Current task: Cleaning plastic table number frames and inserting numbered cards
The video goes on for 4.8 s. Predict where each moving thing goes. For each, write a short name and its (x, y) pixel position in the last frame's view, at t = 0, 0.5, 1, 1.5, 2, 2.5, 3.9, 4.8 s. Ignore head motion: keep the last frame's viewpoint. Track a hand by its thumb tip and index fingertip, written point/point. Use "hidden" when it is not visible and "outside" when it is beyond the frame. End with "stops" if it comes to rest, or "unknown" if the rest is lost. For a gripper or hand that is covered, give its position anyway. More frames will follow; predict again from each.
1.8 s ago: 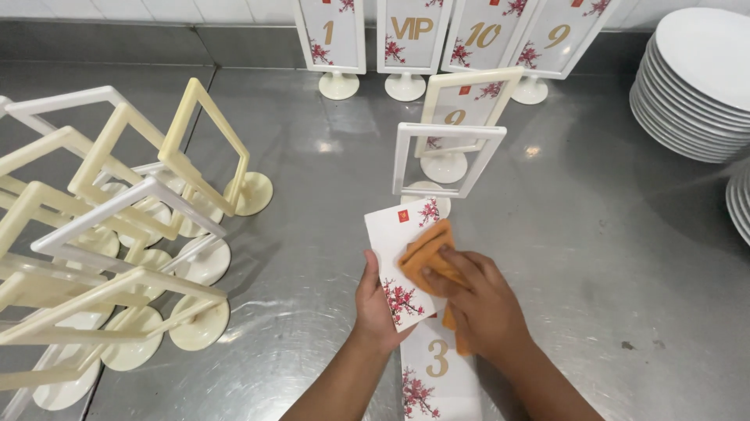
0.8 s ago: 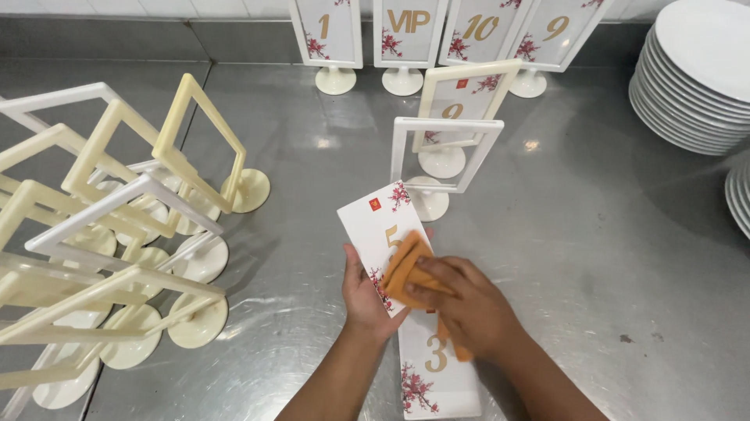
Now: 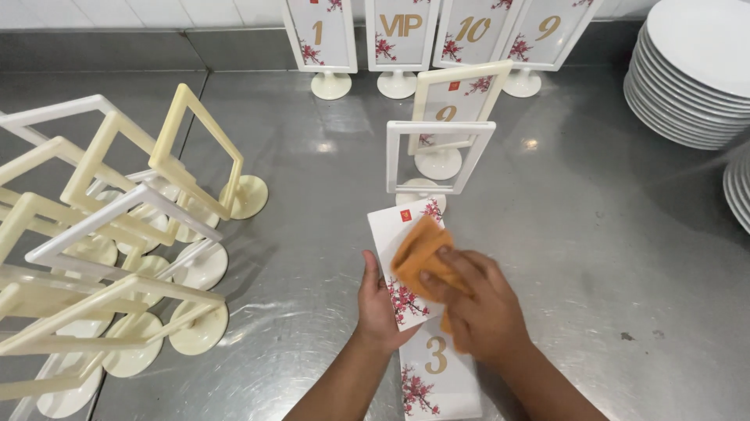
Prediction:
number 5 card with blossoms: (411, 261) (430, 274) (431, 273) (456, 278) (489, 269) (484, 268) stops
orange cloth: (427, 262) (438, 251) (489, 240) (507, 265) stops
white plastic frame stand: (437, 159) (437, 159) (437, 159) (437, 159) (437, 159) (437, 159) (425, 252) (410, 233)
left hand: (367, 250)/(426, 233) (391, 254)/(447, 244) (424, 278)/(458, 259) (449, 280)/(453, 270) (443, 276)/(437, 243) (407, 211)/(371, 179) (367, 251)/(376, 241) (355, 240)/(352, 241)
right hand: (457, 293)/(425, 278) (465, 289)/(436, 269) (504, 261)/(488, 227) (482, 257)/(489, 215) (514, 250)/(536, 205) (472, 219)/(485, 178) (444, 259)/(440, 254) (481, 243)/(493, 211)

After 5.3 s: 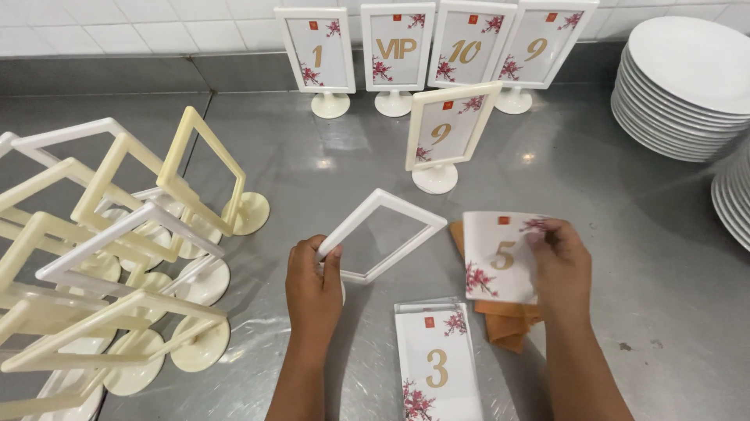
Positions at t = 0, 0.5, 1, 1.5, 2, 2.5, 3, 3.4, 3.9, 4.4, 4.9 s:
number 5 card with blossoms: (506, 257) (550, 219) (512, 233) (485, 238) (470, 245) (436, 253) (426, 226) (419, 239) (418, 238) (418, 187) (407, 170)
white plastic frame stand: (380, 236) (400, 249) (414, 256) (418, 255) (418, 258) (414, 256) (423, 236) (420, 238) (419, 237) (417, 184) (407, 168)
left hand: (334, 249)/(330, 247) (358, 258)/(358, 252) (371, 263)/(370, 258) (374, 263)/(373, 258) (375, 264)/(377, 260) (372, 265)/(373, 258) (389, 253)/(384, 241) (388, 260)/(385, 247) (381, 269)/(366, 248) (387, 257)/(375, 209) (404, 268)/(398, 234)
right hand: (536, 239)/(536, 226) (566, 229)/(587, 215) (547, 237)/(561, 236) (516, 241)/(528, 236) (508, 243)/(533, 224) (505, 249)/(501, 234) (441, 243)/(446, 221) (438, 254)/(441, 234) (447, 255)/(463, 234) (449, 240)/(460, 197) (448, 277)/(439, 242)

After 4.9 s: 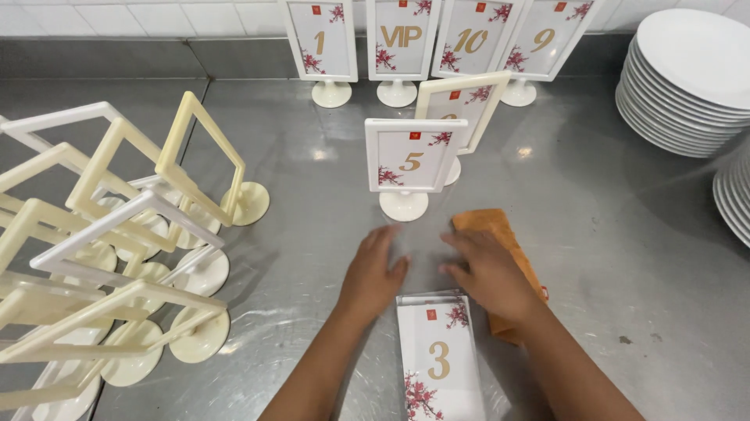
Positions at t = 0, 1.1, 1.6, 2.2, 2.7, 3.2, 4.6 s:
orange cloth: (504, 248) (488, 265) (487, 236) (452, 251) (451, 252) (450, 252) (439, 259)
clear plastic sheet: hidden (429, 275) (415, 268) (428, 276) (431, 276) (422, 275) (402, 261)
left hand: (406, 261)/(400, 226) (394, 252)/(450, 250) (380, 252)/(415, 227) (384, 262)/(443, 241) (389, 264)/(448, 247) (396, 260)/(435, 241) (365, 252)/(412, 231)
right hand: (450, 270)/(441, 235) (490, 246)/(487, 223) (497, 265)/(492, 221) (468, 283)/(445, 256) (468, 279)/(447, 258) (470, 286)/(448, 256) (458, 287)/(434, 264)

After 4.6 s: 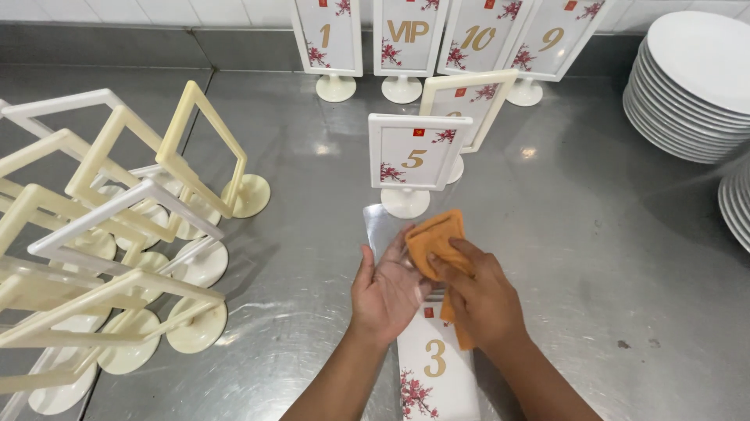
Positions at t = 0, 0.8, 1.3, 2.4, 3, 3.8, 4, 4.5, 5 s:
orange cloth: (438, 255) (401, 292) (401, 295) (413, 272) (499, 247) (513, 263) (513, 263) (499, 242) (437, 258)
clear plastic sheet: (402, 255) (394, 266) (392, 264) (414, 274) (405, 270) (408, 271) (413, 274) (405, 269) (419, 274)
left hand: (365, 244)/(412, 225) (345, 244)/(391, 214) (346, 244)/(389, 215) (375, 253)/(432, 233) (390, 251)/(403, 218) (373, 259)/(410, 223) (377, 255)/(421, 228) (352, 246)/(412, 224) (382, 257)/(434, 245)
right hand: (457, 283)/(434, 260) (422, 315)/(396, 309) (439, 318)/(397, 315) (435, 295)/(410, 285) (484, 253)/(502, 230) (431, 310)/(420, 269) (395, 346)/(397, 279) (502, 258)/(493, 240) (448, 291)/(427, 260)

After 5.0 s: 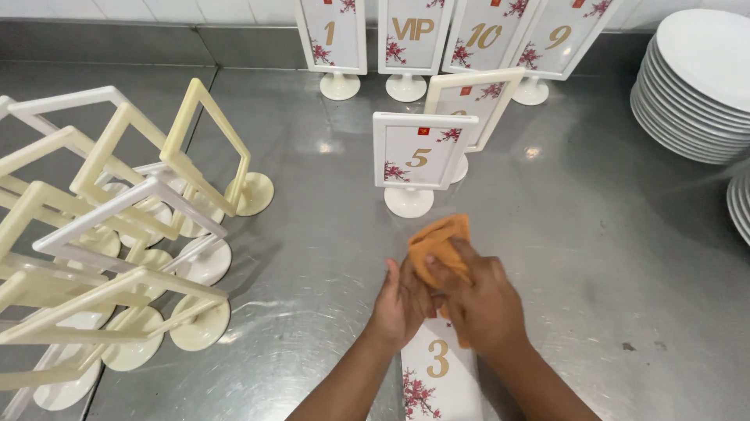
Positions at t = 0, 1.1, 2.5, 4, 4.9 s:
orange cloth: (442, 260) (464, 249) (399, 297) (407, 284) (468, 242)
clear plastic sheet: (423, 275) (442, 276) (404, 270) (411, 267) (437, 272)
left hand: (386, 257)/(438, 247) (412, 271)/(460, 249) (362, 244)/(411, 220) (375, 250)/(419, 223) (410, 251)/(440, 243)
right hand: (451, 293)/(431, 261) (477, 282)/(457, 247) (421, 324)/(391, 310) (439, 312)/(406, 296) (480, 270)/(462, 239)

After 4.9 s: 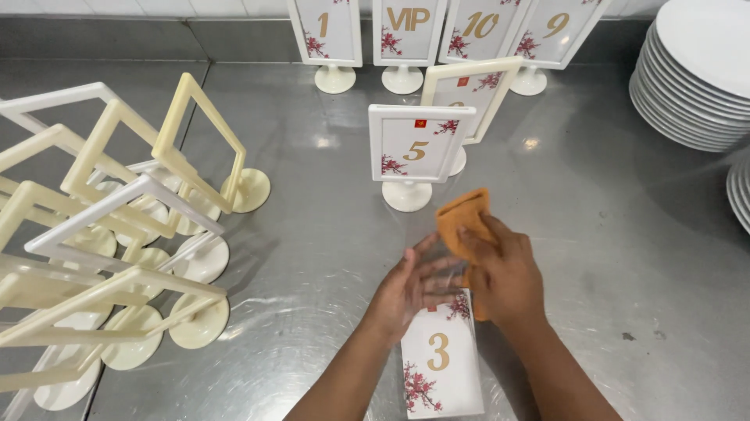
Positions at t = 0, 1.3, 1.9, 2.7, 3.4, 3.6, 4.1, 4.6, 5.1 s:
number 5 card with blossoms: (416, 150) (416, 150) (410, 145) (427, 238) (433, 236) (436, 225) (412, 211) (409, 208) (430, 222)
orange cloth: (466, 236) (504, 249) stops
white plastic frame stand: (417, 147) (417, 147) (410, 143) (424, 237) (418, 235) (418, 231) (394, 222) (391, 222) (411, 233)
clear plastic sheet: (436, 267) (491, 246) (496, 249) (504, 254) (504, 254) (504, 254) (501, 246) (541, 212) (525, 207)
left hand: (409, 246)/(439, 237) (427, 260)/(429, 238) (379, 180)/(363, 154) (370, 238)/(371, 234) (362, 238)/(358, 234) (365, 234)/(360, 231) (353, 237)/(348, 227) (349, 232)/(351, 229) (366, 240)/(369, 235)
right hand: (479, 263)/(460, 233) (514, 248)/(532, 212) (442, 197)/(452, 151) (433, 243)/(436, 229) (434, 246)/(446, 219) (437, 237)/(453, 209) (505, 240)/(519, 201) (572, 207)/(589, 201) (571, 204)/(589, 205)

